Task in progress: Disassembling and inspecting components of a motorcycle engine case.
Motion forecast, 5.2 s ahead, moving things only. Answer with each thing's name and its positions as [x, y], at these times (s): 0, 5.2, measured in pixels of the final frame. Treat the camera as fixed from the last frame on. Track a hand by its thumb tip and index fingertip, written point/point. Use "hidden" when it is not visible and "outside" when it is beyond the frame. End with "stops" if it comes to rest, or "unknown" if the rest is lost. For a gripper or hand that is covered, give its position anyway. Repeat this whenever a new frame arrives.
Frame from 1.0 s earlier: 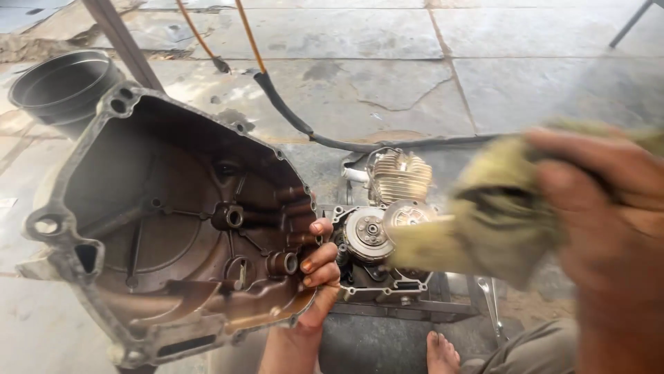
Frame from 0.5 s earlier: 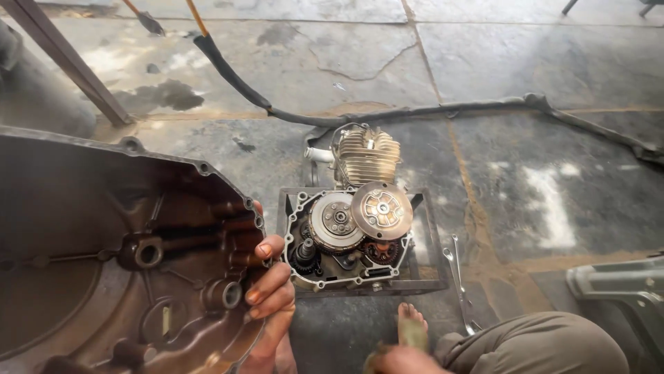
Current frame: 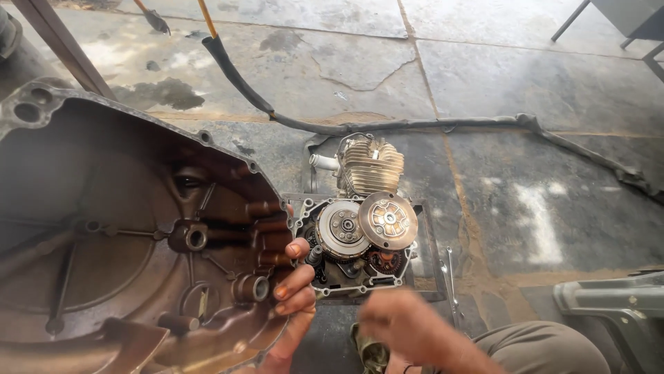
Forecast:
silver Kawasaki engine cover: [130, 239] [307, 252]
left hand: [249, 301]/[284, 271] [269, 336]/[269, 284]
right hand: [367, 339]/[360, 325] [373, 219]/[357, 218]

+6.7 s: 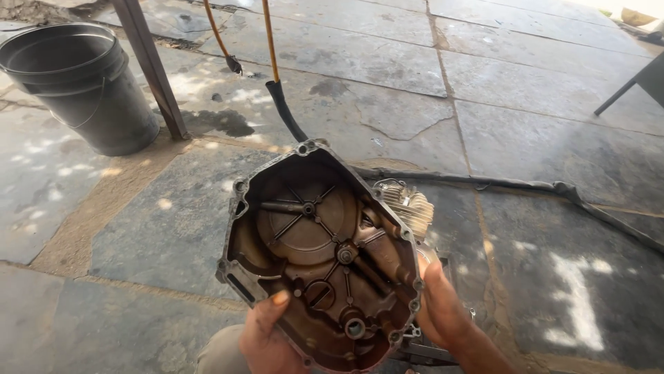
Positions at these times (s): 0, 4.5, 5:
right hand: [429, 259]/[384, 248] [557, 234]/outside [442, 264]/[441, 233]

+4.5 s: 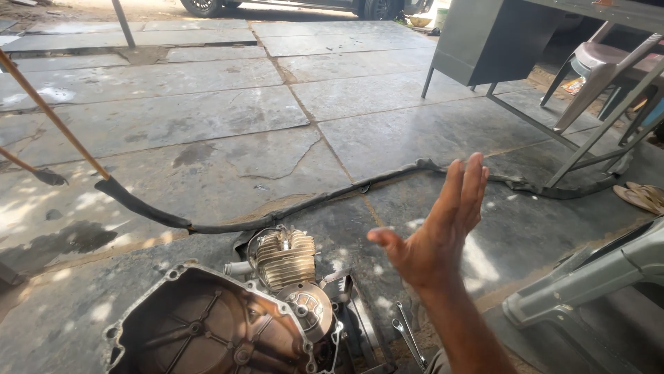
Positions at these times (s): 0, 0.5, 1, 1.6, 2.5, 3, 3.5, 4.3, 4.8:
silver Kawasaki engine cover: hidden hidden outside [271, 313] [319, 298] [317, 293] [284, 300] [270, 264] [270, 267]
right hand: [370, 235]/[444, 162] [305, 306]/[305, 268] [284, 356]/[295, 278] [317, 275]/[300, 256] [370, 208]/[340, 220] [366, 209]/[344, 218] [351, 224]/[313, 227] [344, 223]/[315, 217] [341, 227]/[310, 220]

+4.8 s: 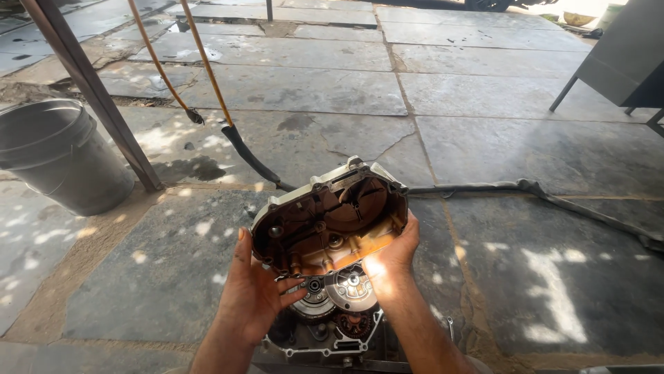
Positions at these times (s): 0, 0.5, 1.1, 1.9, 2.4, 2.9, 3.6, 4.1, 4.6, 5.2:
silver Kawasaki engine cover: [330, 221] [326, 216] [323, 233] [330, 247] [336, 261] [329, 271] [327, 278] [323, 279] [324, 281] [323, 286]
left hand: [241, 229]/[278, 243] [240, 234]/[278, 237] [239, 252]/[262, 244] [267, 276]/[262, 234] [274, 301]/[257, 232] [267, 327]/[252, 234] [262, 337]/[250, 232] [252, 331]/[248, 229] [251, 325]/[257, 227] [244, 326]/[260, 229]
right hand: [406, 208]/[379, 193] [404, 203]/[376, 192] [428, 208]/[390, 223] [405, 249]/[391, 220] [403, 263]/[394, 222] [387, 277]/[381, 225] [380, 293]/[378, 230] [386, 303]/[389, 236] [387, 314]/[394, 248] [388, 323]/[399, 250]

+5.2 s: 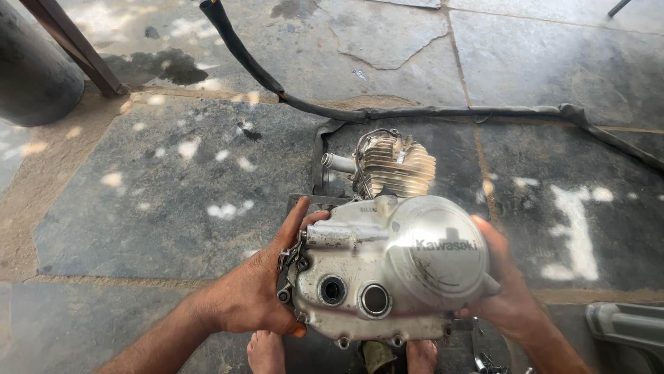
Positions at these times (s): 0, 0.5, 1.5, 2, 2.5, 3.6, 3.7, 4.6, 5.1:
silver Kawasaki engine cover: [386, 270] [393, 268] [386, 277] [381, 275] [372, 265] [378, 265] [378, 266] [373, 263] [373, 262]
left hand: [297, 332]/[301, 191] [306, 325]/[304, 198] [302, 333]/[297, 203] [301, 334]/[296, 206] [301, 326]/[290, 200] [308, 283]/[294, 233] [305, 283]/[293, 233] [295, 262]/[288, 232] [295, 263]/[285, 233]
right hand: [458, 311]/[473, 222] [460, 305]/[480, 224] [458, 313]/[479, 235] [447, 316]/[466, 231] [433, 304]/[450, 213] [478, 279]/[452, 205] [478, 278]/[452, 205] [464, 271]/[454, 207] [463, 270]/[454, 208]

